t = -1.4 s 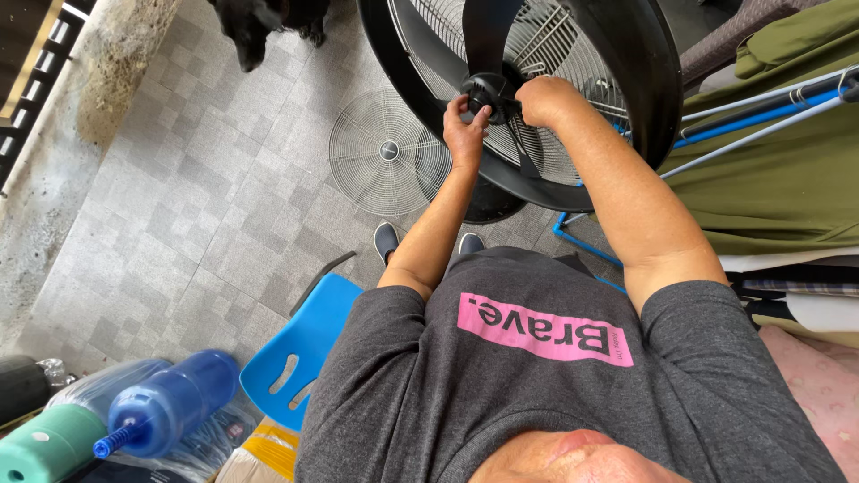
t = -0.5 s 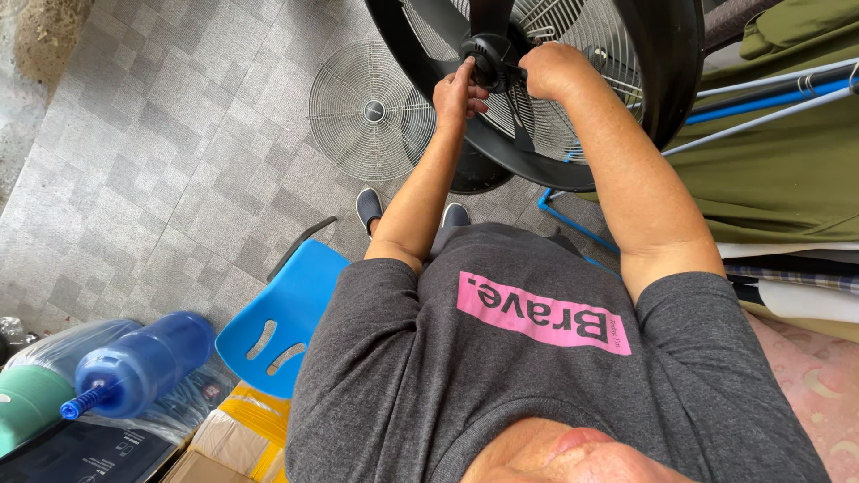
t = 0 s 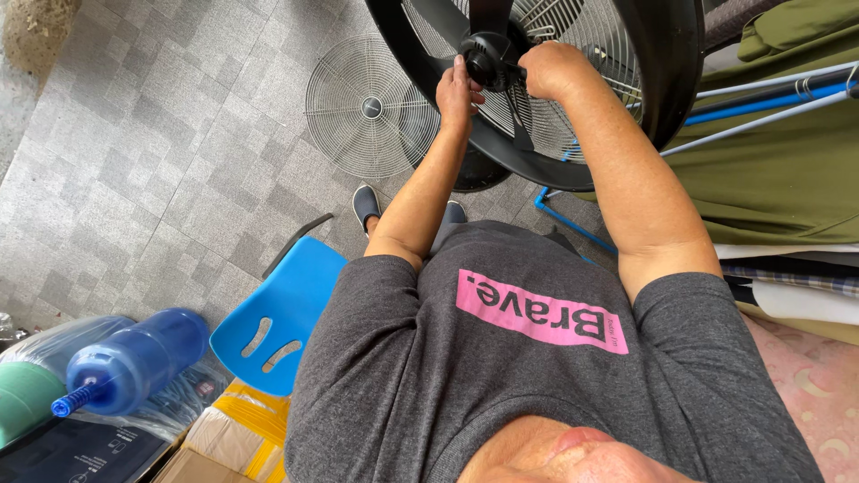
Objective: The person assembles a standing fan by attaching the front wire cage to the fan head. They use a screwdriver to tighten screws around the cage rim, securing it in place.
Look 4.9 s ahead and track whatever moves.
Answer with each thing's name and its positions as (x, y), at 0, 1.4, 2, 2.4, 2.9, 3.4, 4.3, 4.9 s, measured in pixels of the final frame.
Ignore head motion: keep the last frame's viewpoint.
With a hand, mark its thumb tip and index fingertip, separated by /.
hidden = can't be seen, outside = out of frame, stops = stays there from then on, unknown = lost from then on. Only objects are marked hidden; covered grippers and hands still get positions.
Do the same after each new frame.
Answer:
left hand: (458, 58)/(473, 73) (494, 70)/(468, 72) (498, 86)/(469, 66) (499, 78)/(469, 69) (484, 62)/(483, 78) (496, 75)/(469, 59) (491, 58)/(472, 63) (487, 67)/(461, 47)
right hand: (541, 83)/(530, 77) (545, 82)/(531, 78) (546, 79)/(531, 75) (545, 87)/(527, 77) (541, 80)/(523, 66) (545, 79)/(525, 68) (542, 67)/(523, 58) (538, 84)/(516, 66)

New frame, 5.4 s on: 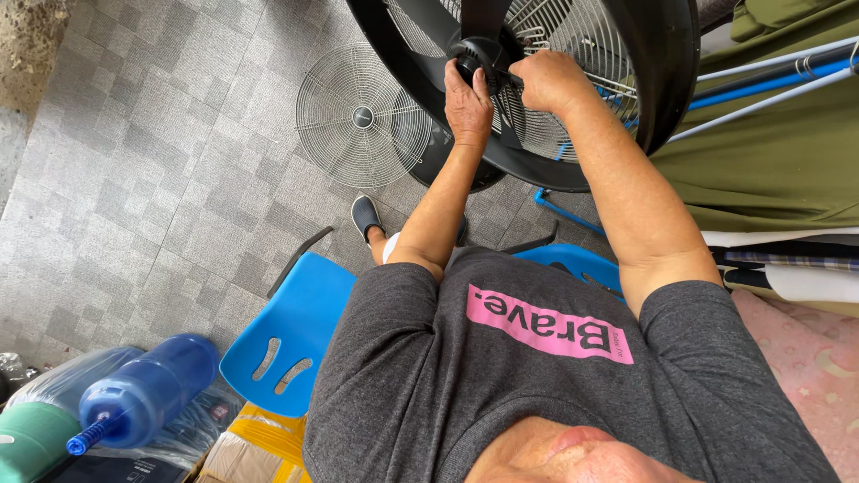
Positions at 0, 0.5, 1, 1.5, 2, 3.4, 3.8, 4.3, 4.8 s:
left hand: (479, 70)/(452, 57) (472, 65)/(452, 61) (477, 82)/(453, 61) (458, 77)/(457, 65) (482, 89)/(459, 62) (478, 87)/(454, 56) (478, 86)/(449, 59) (472, 80)/(441, 57) (472, 82)/(441, 59)
right hand: (534, 89)/(511, 72) (530, 91)/(512, 79) (529, 91)/(513, 78) (494, 156)/(500, 154) (517, 76)/(510, 61) (514, 91)/(512, 69) (504, 94)/(510, 76) (502, 90)/(507, 86) (502, 88)/(505, 84)

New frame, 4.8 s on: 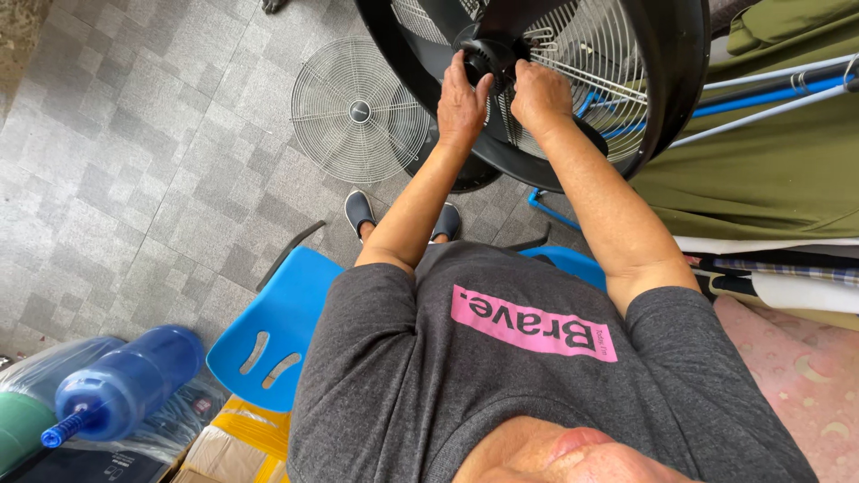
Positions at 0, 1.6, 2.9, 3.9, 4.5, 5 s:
round wire fan cage: (360, 111) (360, 111) (360, 111) (353, 98) (338, 147) (342, 188)
black fan hub knob: (476, 63) hidden (519, 79) hidden hidden hidden
black fan blade assembly: (490, 55) (567, 107) (430, 52) stops
left hand: (488, 78)/(458, 53) (424, 105)/(426, 103) (392, 122)/(390, 125) (378, 171)/(377, 141) (374, 188)/(359, 150) (344, 151)/(348, 131)
right hand: (518, 85)/(522, 80) (535, 106)/(534, 100) (426, 148)/(428, 151) (383, 154)/(382, 148) (367, 145)/(366, 143) (376, 176)/(376, 175)

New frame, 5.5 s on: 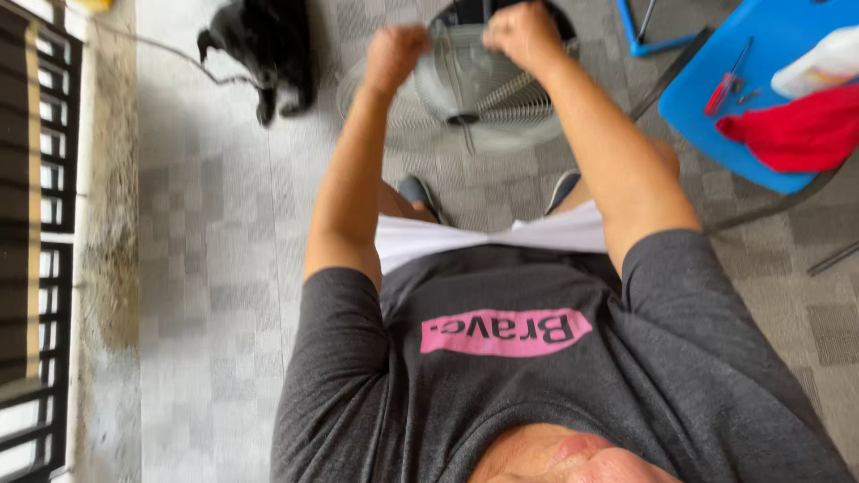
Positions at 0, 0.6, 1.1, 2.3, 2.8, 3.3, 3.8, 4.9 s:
round wire fan cage: (462, 102) (464, 125) (471, 124) (521, 136) (504, 112) (505, 116) (524, 137) (517, 186)
left hand: (427, 45)/(427, 43) (447, 83)/(442, 78) (468, 87)/(461, 86) (626, 93)/(625, 93) (630, 130)/(641, 121) (648, 104)/(646, 106) (571, 15)/(574, 20) (493, 105)/(505, 101)
right hand: (485, 45)/(488, 41) (485, 76)/(496, 78) (491, 91)/(496, 91) (505, 75)/(510, 75) (497, 69)/(495, 61) (501, 65)/(497, 63) (547, 87)/(545, 80) (532, 128)/(533, 121)

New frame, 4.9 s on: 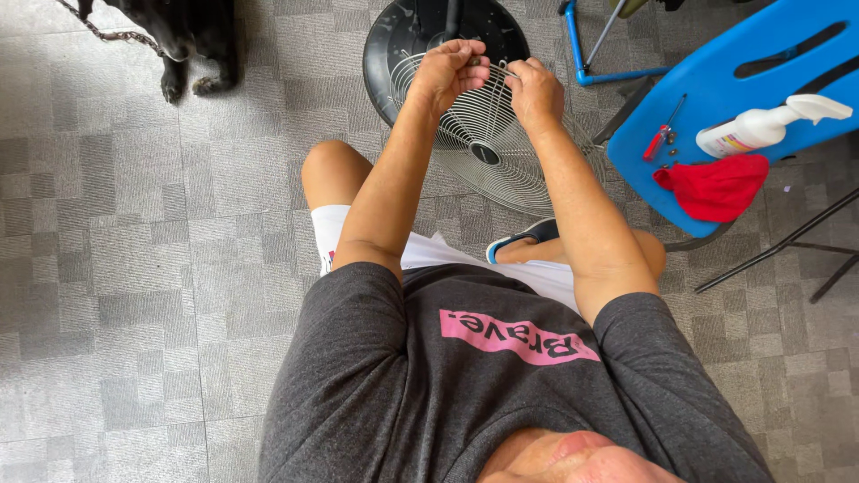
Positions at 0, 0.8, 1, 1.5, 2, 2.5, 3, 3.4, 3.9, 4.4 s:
round wire fan cage: (489, 140) (493, 130) (493, 126) (494, 122) (490, 123) stops
left hand: (469, 46)/(481, 44) (482, 60)/(489, 50) (487, 58)/(493, 50) (494, 57)/(497, 49) (502, 53)/(502, 46) (499, 54)/(500, 49) (495, 53)/(497, 48) (495, 57)/(496, 53) (503, 64)/(498, 53) (497, 59)/(500, 56)
right hand: (507, 78)/(509, 70) (508, 70)/(508, 60) (509, 67)/(510, 61) (513, 63)/(512, 59) (508, 61)/(509, 54) (512, 59)/(508, 50) (507, 45)/(505, 45) (506, 46)/(506, 47) (506, 50)/(504, 54) (504, 60)/(501, 51)

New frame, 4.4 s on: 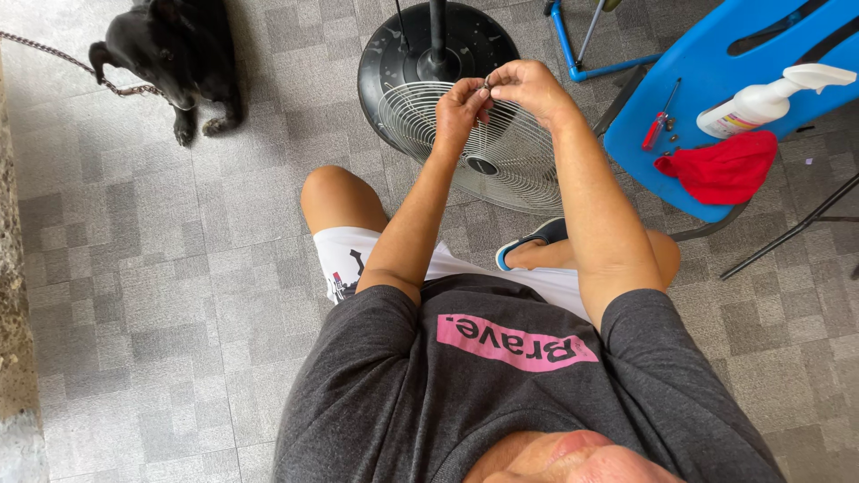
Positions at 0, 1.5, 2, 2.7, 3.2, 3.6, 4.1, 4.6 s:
round wire fan cage: (483, 153) (482, 152) (485, 150) (518, 137) (527, 138) (509, 122) (474, 114) outside
red-handled screwdriver: (660, 118) (660, 118) (660, 118) (660, 118) (619, 131) (632, 70) outside outside
left hand: (487, 89)/(489, 85) (485, 77)/(493, 79) (482, 86)/(488, 80) (647, 72)/(646, 75) (618, 136)/(606, 129) (639, 70)/(619, 80) (335, 4)/(333, 4) outside
right hand: (494, 90)/(490, 81) (494, 88)/(497, 82) (490, 88)/(496, 86) (498, 65)/(504, 65) (491, 72)/(495, 72) (487, 60)/(486, 57) (478, 27)/(483, 25) outside

